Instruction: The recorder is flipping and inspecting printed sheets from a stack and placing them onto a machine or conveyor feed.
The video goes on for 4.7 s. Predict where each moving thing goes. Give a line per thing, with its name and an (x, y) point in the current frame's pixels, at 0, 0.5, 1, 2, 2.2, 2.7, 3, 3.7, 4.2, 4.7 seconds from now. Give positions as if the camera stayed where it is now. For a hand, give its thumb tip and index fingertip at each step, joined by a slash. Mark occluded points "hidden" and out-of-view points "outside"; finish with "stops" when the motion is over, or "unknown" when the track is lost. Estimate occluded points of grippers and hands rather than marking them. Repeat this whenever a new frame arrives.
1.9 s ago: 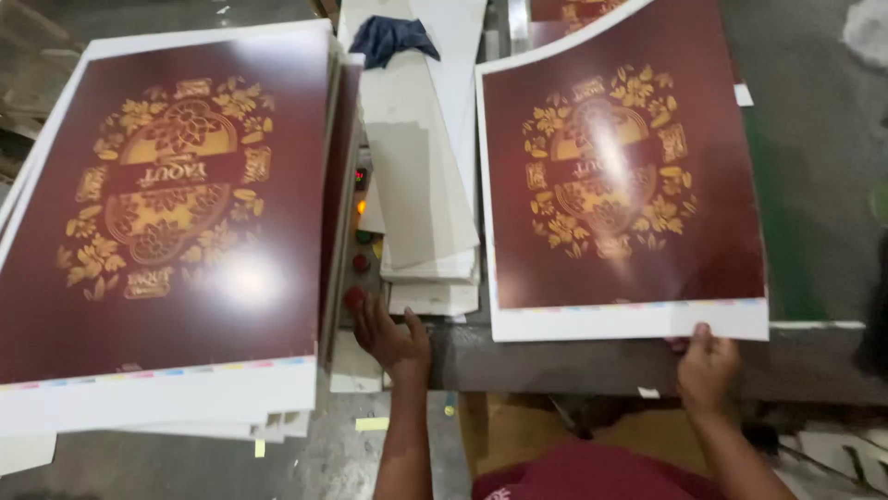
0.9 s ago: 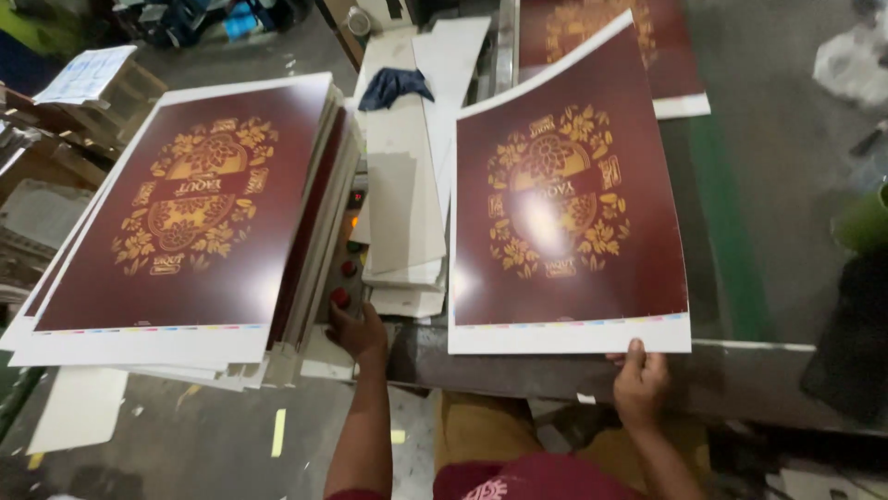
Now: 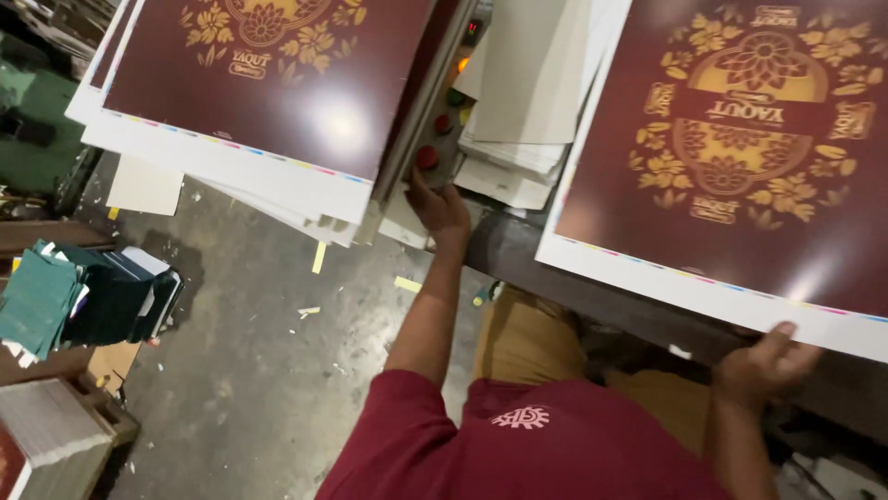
maroon and gold printed sheet: (742, 114) (658, 22) (839, 193) outside outside outside stops
maroon and gold printed sheet: (257, 35) (257, 35) (257, 35) (257, 35) (257, 35) (257, 35) (257, 35) (257, 35) (257, 35) (339, 91)
left hand: (447, 184)/(413, 166) (441, 192)/(406, 177) (429, 180)/(396, 173) (409, 188)/(398, 178) (403, 180)/(388, 173) (409, 191)/(401, 185) (408, 181)/(385, 177) (431, 198)/(399, 185) (393, 213)/(332, 183) (433, 238)/(441, 230)
right hand: (787, 325)/(804, 307) (776, 291)/(782, 278) (821, 327)/(817, 313) (881, 246)/(875, 237) (882, 238)/(876, 228) (842, 264)/(868, 256) (777, 307)/(813, 284) (776, 300)/(804, 280) (778, 307)/(796, 286) (676, 320)/(671, 299)

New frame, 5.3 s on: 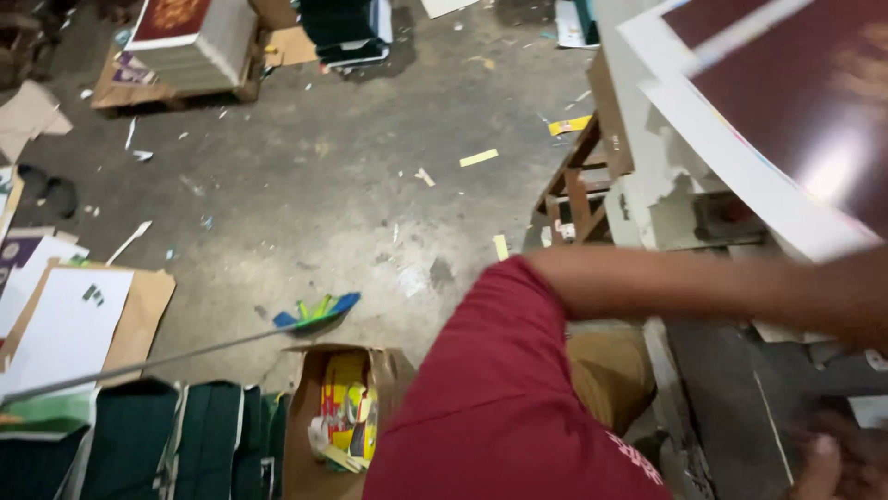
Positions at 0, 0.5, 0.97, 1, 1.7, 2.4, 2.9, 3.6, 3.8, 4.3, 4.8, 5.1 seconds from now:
maroon and gold printed sheet: (819, 118) (865, 248) outside outside outside outside outside hidden hidden hidden hidden hidden
maroon and gold printed sheet: (708, 21) (708, 21) (883, 7) (873, 5) (852, 19) outside outside outside outside outside outside outside
left hand: outside outside (718, 298)/(764, 201) (710, 291)/(753, 200) (700, 223)/(726, 207) (801, 281)/(814, 270) (862, 381)/(877, 371) (760, 288)/(762, 277) (691, 198)/(692, 183) (669, 172)/(663, 138) (661, 184)/(653, 153) (699, 233)/(703, 231)

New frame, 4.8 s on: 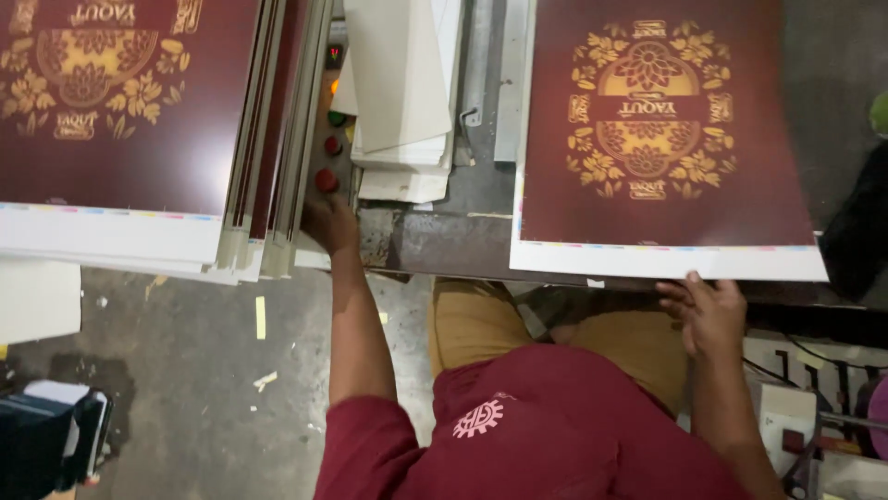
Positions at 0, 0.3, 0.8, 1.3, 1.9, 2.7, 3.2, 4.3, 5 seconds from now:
maroon and gold printed sheet: (649, 111) (689, 45) outside outside outside hidden hidden hidden hidden
maroon and gold printed sheet: (97, 42) (97, 42) (97, 42) (238, 75) (513, 64) (681, 115) (687, 58) outside outside
maroon and gold printed sheet: hidden hidden hidden outside outside outside (146, 15) (89, 23) (514, 67)
left hand: (334, 199)/(305, 193) (343, 232)/(343, 228) (230, 218)/(172, 212) (371, 209)/(362, 235) (517, 226)/(505, 197) (221, 233)/(190, 242) (205, 232)/(206, 260) (269, 223)/(267, 251) (533, 242)/(519, 215)
right hand: (693, 273)/(699, 263) (677, 206)/(676, 200) (669, 182)/(676, 170) (557, 263)/(548, 240) (613, 254)/(612, 241) (737, 281)/(743, 267) (721, 218)/(722, 210) (647, 162)/(677, 127) (608, 251)/(608, 242)

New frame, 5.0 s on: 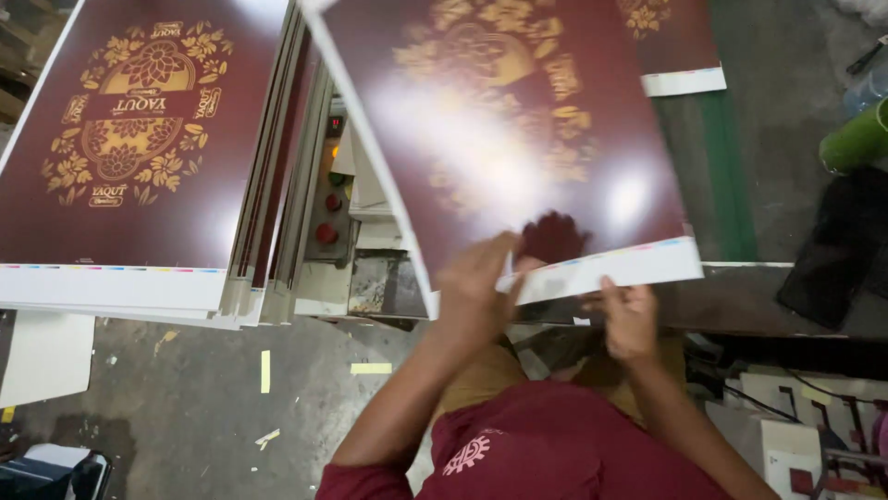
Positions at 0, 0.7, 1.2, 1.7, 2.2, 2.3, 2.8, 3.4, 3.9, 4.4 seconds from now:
maroon and gold printed sheet: (493, 111) (653, 172) (627, 125) (632, 91) (632, 91) (632, 91) hidden hidden hidden hidden
maroon and gold printed sheet: (139, 111) (139, 111) (170, 102) (235, 115) (429, 137) (465, 135) (616, 154) (642, 171) (625, 149) (616, 97)
left hand: (526, 264)/(512, 240) (252, 270)/(189, 273) (230, 270)/(217, 279) (340, 245)/(335, 268) (594, 288)/(571, 273) (580, 283)/(557, 262) (335, 210)/(319, 203) (345, 212)/(311, 212) (383, 242)/(376, 234) (291, 244)/(220, 232)
right hand: (604, 280)/(604, 272) (739, 333)/(739, 327) (697, 260)/(700, 254) (639, 280)/(635, 265) (592, 292)/(583, 288) (617, 288)/(613, 283) (727, 319)/(731, 303) (736, 331)/(739, 320) (712, 299)/(718, 289) (703, 231)/(708, 227)

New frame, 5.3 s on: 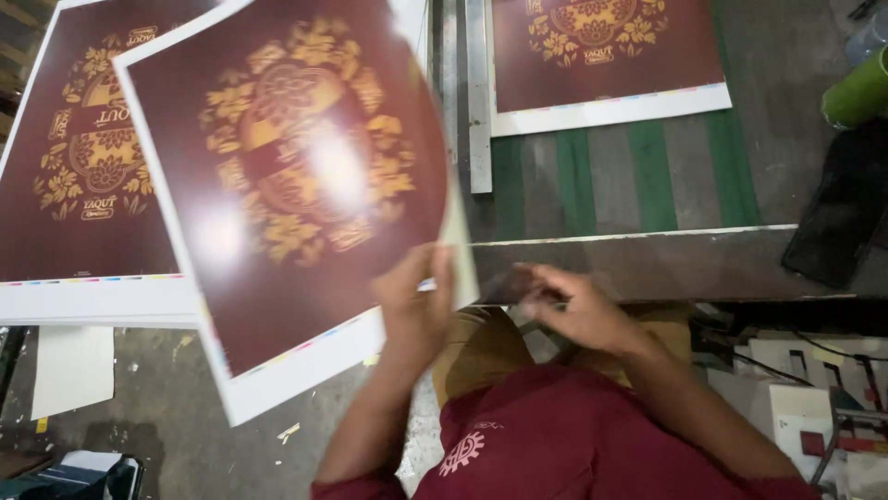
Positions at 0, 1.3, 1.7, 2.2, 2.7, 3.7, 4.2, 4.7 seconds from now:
maroon and gold printed sheet: (305, 146) (616, 138) (599, 91) (585, 41) (585, 41) hidden hidden hidden
maroon and gold printed sheet: (97, 125) (97, 125) (128, 127) (149, 144) (355, 148) (614, 143) (580, 109) (553, 61)
maroon and gold printed sheet: hidden hidden hidden (123, 132) (123, 132) (123, 132) (130, 132) (180, 146)
left hand: (444, 253)/(444, 250) (234, 286)/(180, 296) (212, 286)/(211, 307) (257, 256)/(255, 273) (542, 251)/(534, 242) (232, 287)/(165, 294) (205, 284)/(207, 305) (299, 262)/(301, 275)
right hand: (532, 304)/(522, 264) (727, 283)/(728, 269) (692, 214)/(694, 203) (645, 241)/(642, 226) (531, 295)/(528, 278) (731, 286)/(741, 272) (689, 226)/(691, 218) (631, 250)/(627, 236)

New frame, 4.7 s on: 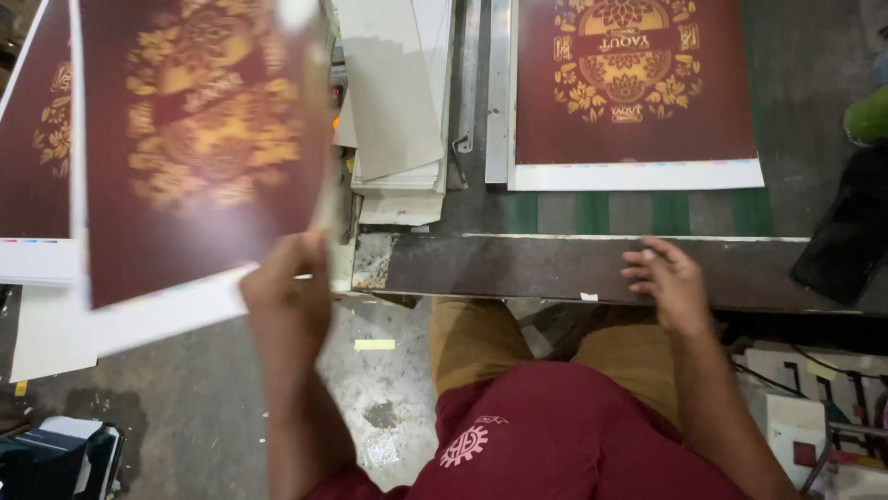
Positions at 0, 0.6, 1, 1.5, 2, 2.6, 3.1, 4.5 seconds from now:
maroon and gold printed sheet: (211, 97) (441, 116) (576, 129) (655, 148) (638, 115) (649, 50) (649, 50) hidden
maroon and gold printed sheet: (39, 125) (39, 125) (39, 125) (39, 125) (158, 75) (274, 111) (432, 120) (641, 134)
left hand: (320, 236)/(320, 250) (577, 264)/(561, 241) (301, 227)/(281, 217) (240, 253)/(192, 262) (214, 252)/(213, 285) (374, 247)/(369, 257) (604, 271)/(583, 258) (231, 249)/(190, 262)
right hand: (646, 255)/(643, 240) (580, 272)/(578, 274) (690, 278)/(692, 268) (754, 310)/(758, 296) (721, 262)/(724, 252) (643, 271)/(641, 251) (563, 290)/(561, 286) (708, 282)/(713, 272)

